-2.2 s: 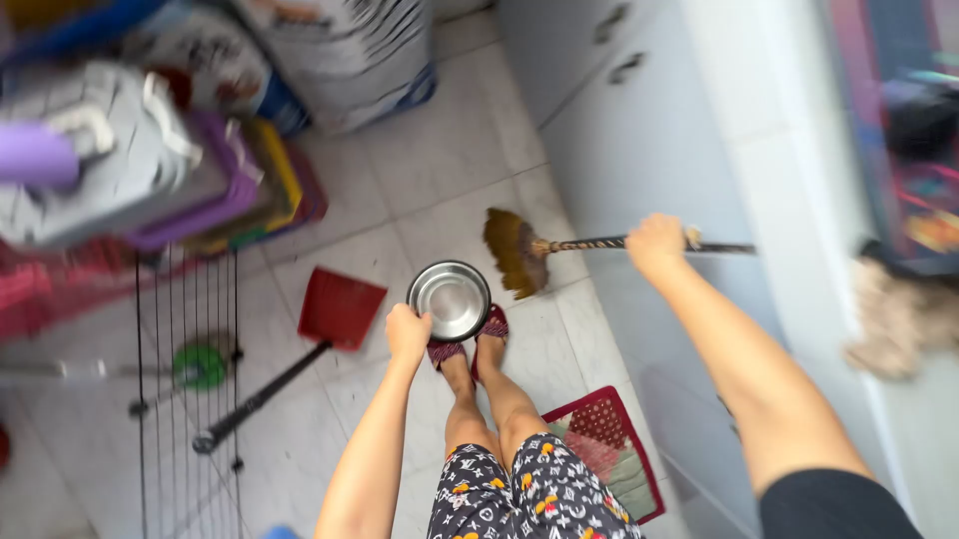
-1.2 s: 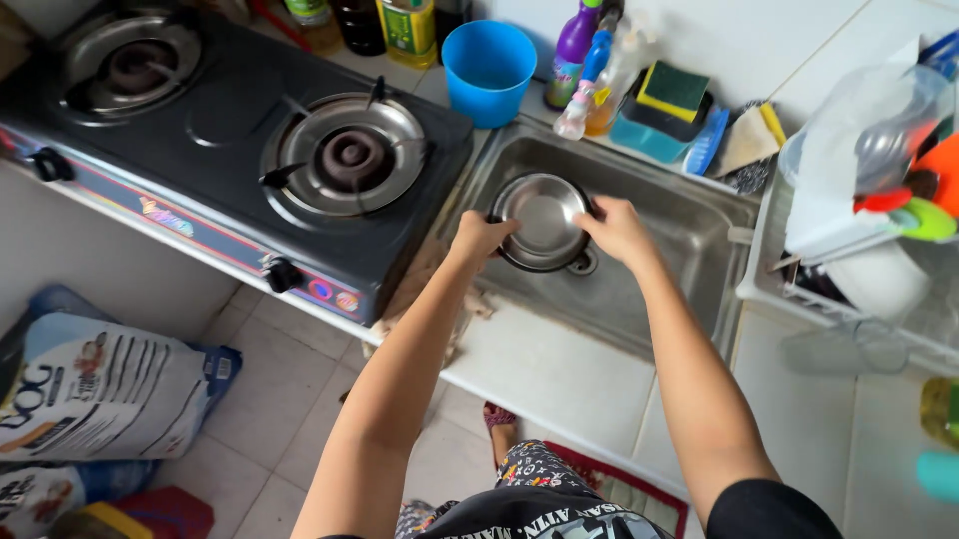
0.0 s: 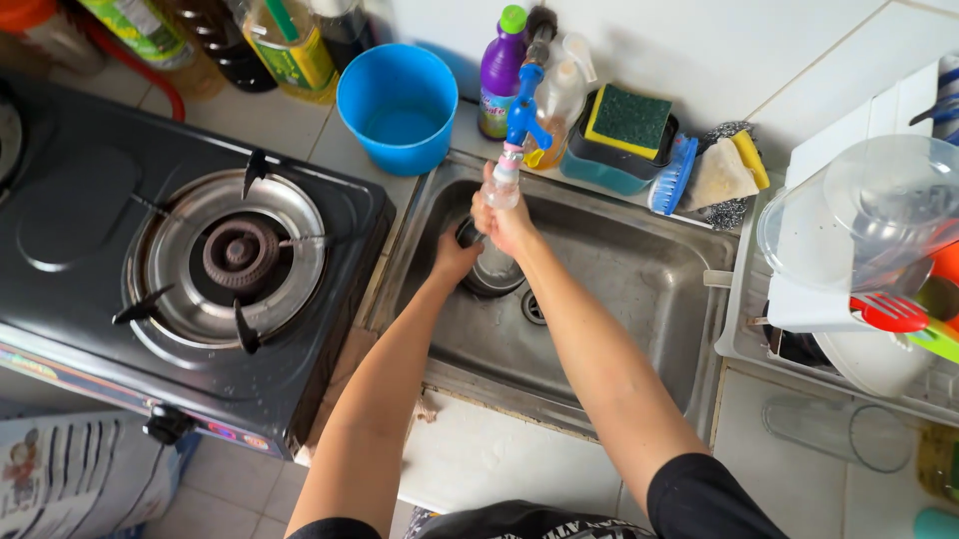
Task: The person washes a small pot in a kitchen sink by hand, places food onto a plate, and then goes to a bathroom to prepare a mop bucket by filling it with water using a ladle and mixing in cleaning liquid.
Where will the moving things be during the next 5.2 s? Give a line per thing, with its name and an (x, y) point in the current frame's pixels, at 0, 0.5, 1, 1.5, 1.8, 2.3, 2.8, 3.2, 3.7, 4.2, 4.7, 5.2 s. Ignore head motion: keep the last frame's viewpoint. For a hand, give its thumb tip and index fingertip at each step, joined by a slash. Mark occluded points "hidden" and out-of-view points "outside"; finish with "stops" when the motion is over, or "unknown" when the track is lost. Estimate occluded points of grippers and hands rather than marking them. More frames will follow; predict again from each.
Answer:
small steel bowl: (490, 265) (502, 266) (501, 267) (496, 271) (495, 252) (505, 218) (485, 232) (473, 227) (470, 219) (496, 257) (484, 220) (492, 215)
yellow and green sponge: (629, 120) (610, 99) (607, 105) (604, 120) (606, 119) (481, 201) (501, 215) (491, 195) (489, 252) (481, 218) (529, 223) (490, 221)
left hand: (481, 247)/(469, 225) (520, 200)/(511, 198) (503, 198)/(497, 208) (477, 269)/(448, 252) (486, 241)/(462, 222) (445, 203)/(466, 223) (443, 197)/(459, 223) (445, 207)/(465, 224) (427, 199)/(447, 217) (456, 207)/(473, 218) (438, 208)/(456, 230) (444, 199)/(459, 224)
right hand: (486, 179)/(484, 195) (611, 111)/(634, 91) (606, 113)/(626, 103) (598, 124)/(625, 110) (603, 129)/(626, 106) (491, 217)/(498, 195) (499, 231)/(495, 209) (481, 209)/(494, 188) (489, 256)/(486, 234) (489, 234)/(478, 226) (518, 229)/(531, 224) (490, 237)/(493, 214)

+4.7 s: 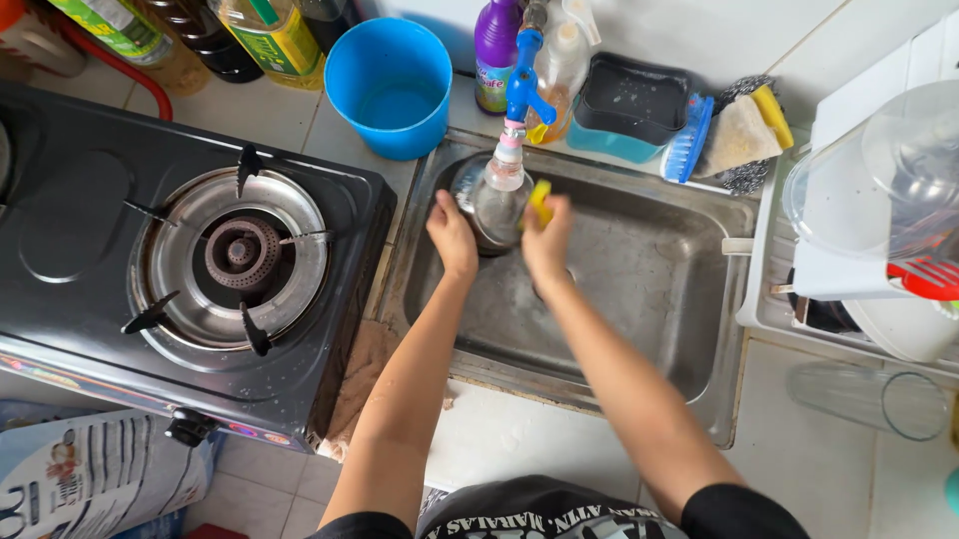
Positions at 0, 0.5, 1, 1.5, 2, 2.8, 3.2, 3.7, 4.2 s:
small steel bowl: (491, 202) (500, 197) (485, 209) (486, 223) (493, 229) (514, 204) (507, 201) (494, 192) (490, 201)
yellow and green sponge: (539, 202) (498, 203) (468, 234) (506, 189) (489, 199) (659, 89) stops
left hand: (443, 193)/(464, 214) (449, 183)/(466, 208) (432, 204)/(454, 220) (443, 214)/(456, 214) (456, 224)/(473, 222) (456, 201)/(477, 197) (452, 203)/(470, 194) (483, 217)/(460, 206) (479, 213)/(464, 217)
right hand: (527, 210)/(541, 203) (499, 220)/(500, 196) (469, 225)/(474, 207) (524, 161)/(502, 157) (481, 168)/(484, 175) (535, 115)/(539, 67) (533, 205)/(537, 153) (500, 224)/(497, 187) (506, 242)/(509, 209)

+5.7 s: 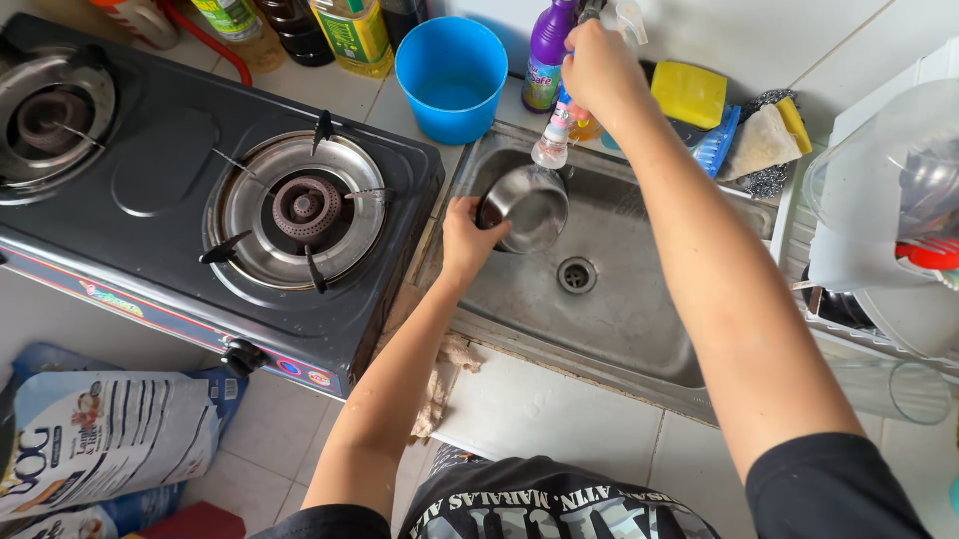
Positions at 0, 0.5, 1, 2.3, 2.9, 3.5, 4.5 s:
small steel bowl: (526, 208) (522, 185) (317, 48) (305, 50) (305, 50) (305, 50) hidden
blue faucet handle: (575, 75) (581, 60) (590, 55) (584, 74) (576, 93) (555, 65) hidden
left hand: (507, 222)/(486, 206) (481, 207)/(470, 162) (290, 46)/outside (499, 136)/(500, 132) (535, 112)/(534, 126) (540, 79)/(559, 40) (703, 378)/(705, 383)
right hand: (569, 60)/(573, 51) (559, 65)/(594, 59) (581, 85)/(591, 74) (586, 87)/(585, 63) (553, 160)/(545, 162) (543, 202)/(551, 232) (825, 449)/(836, 476)

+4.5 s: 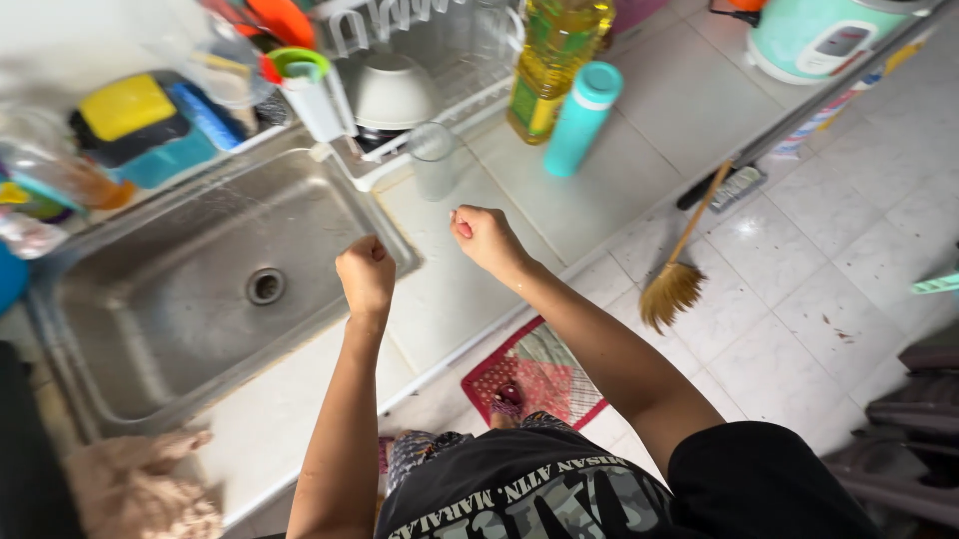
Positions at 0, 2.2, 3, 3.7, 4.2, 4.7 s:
rice cooker lid with white knob: hidden outside (694, 83) stops
metal rice cooker inner pot: hidden outside outside outside (762, 143) (515, 290)
large clump of cooked rice: hidden outside outside outside (742, 120) (514, 266)
left hand: (375, 261)/(375, 264) outside (697, 70)/(684, 55) outside (716, 214)/(703, 213) (512, 357)/(512, 353)
right hand: (454, 224)/(472, 231) (858, 150)/(844, 145) outside outside (755, 87)/(745, 70) (558, 178)/(551, 170)

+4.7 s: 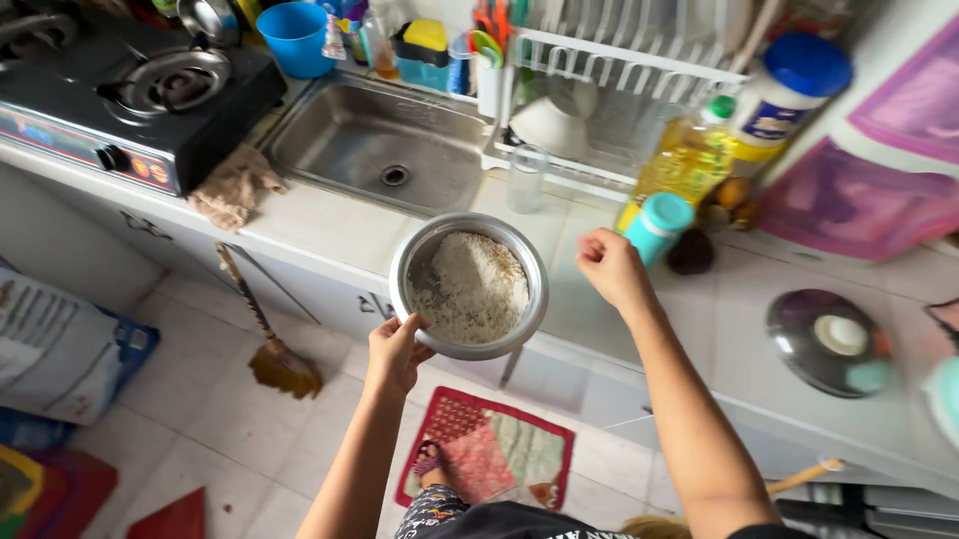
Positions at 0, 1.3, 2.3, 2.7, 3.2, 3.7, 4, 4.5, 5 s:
metal rice cooker inner pot: (469, 284) (403, 224) (412, 220) (421, 222) (490, 304) (439, 231) (400, 217) stops
large clump of cooked rice: (484, 269) (423, 220) (430, 216) (447, 214) (537, 289) (459, 208) (416, 205) (418, 207) (422, 215)
left hand: (420, 317)/(425, 319) (389, 185)/(384, 167) (394, 181)/(397, 180) (430, 192)/(429, 187) (503, 263)/(516, 261) (424, 195)/(428, 193) (379, 192)/(394, 189) stops

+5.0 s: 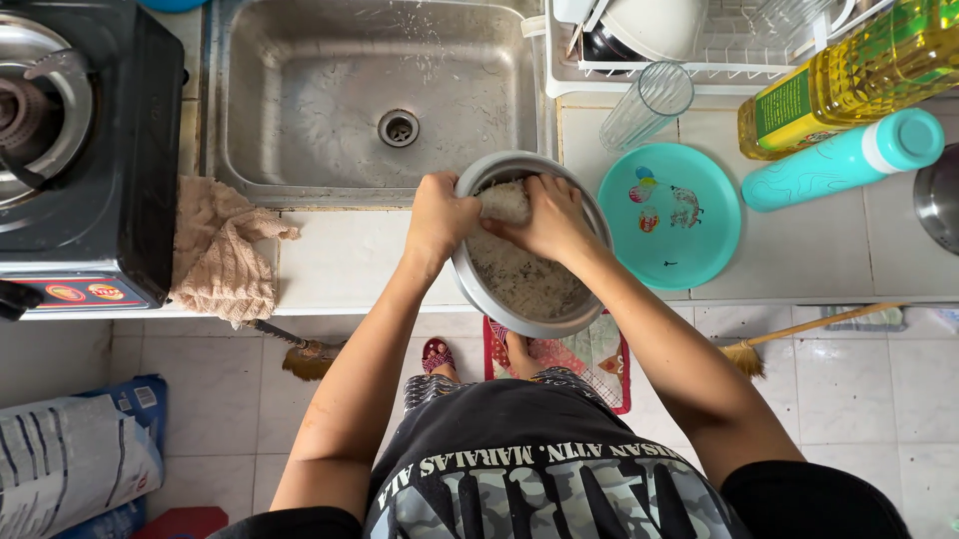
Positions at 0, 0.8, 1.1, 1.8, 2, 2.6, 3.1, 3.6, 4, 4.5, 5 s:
metal rice cooker inner pot: (530, 244) (525, 232) (523, 229) (512, 233) (514, 234) (510, 233) (449, 240) (363, 226) (357, 224) (310, 135) (293, 64)
large clump of cooked rice: (505, 202) (499, 252) (521, 217) (672, 182) (701, 199) (676, 206) (686, 206) stops
left hand: (469, 203)/(468, 193) (457, 197)/(454, 198) (459, 196)/(460, 194) (447, 210)/(449, 202) (447, 210)/(449, 205) (447, 212)/(442, 204) (380, 229)/(375, 226) (304, 220)/(293, 217) (292, 211)/(282, 206) (242, 164)/(244, 168) (237, 96)/(241, 98)
right hand: (486, 231)/(527, 182) (529, 287)/(495, 220) (524, 248)/(523, 183) (709, 186)/(697, 158) (701, 196)/(741, 164) (629, 200)/(650, 171) (430, 232)/(437, 207) (392, 195)/(404, 196) (408, 208)/(412, 207) (326, 121)/(340, 121) outside

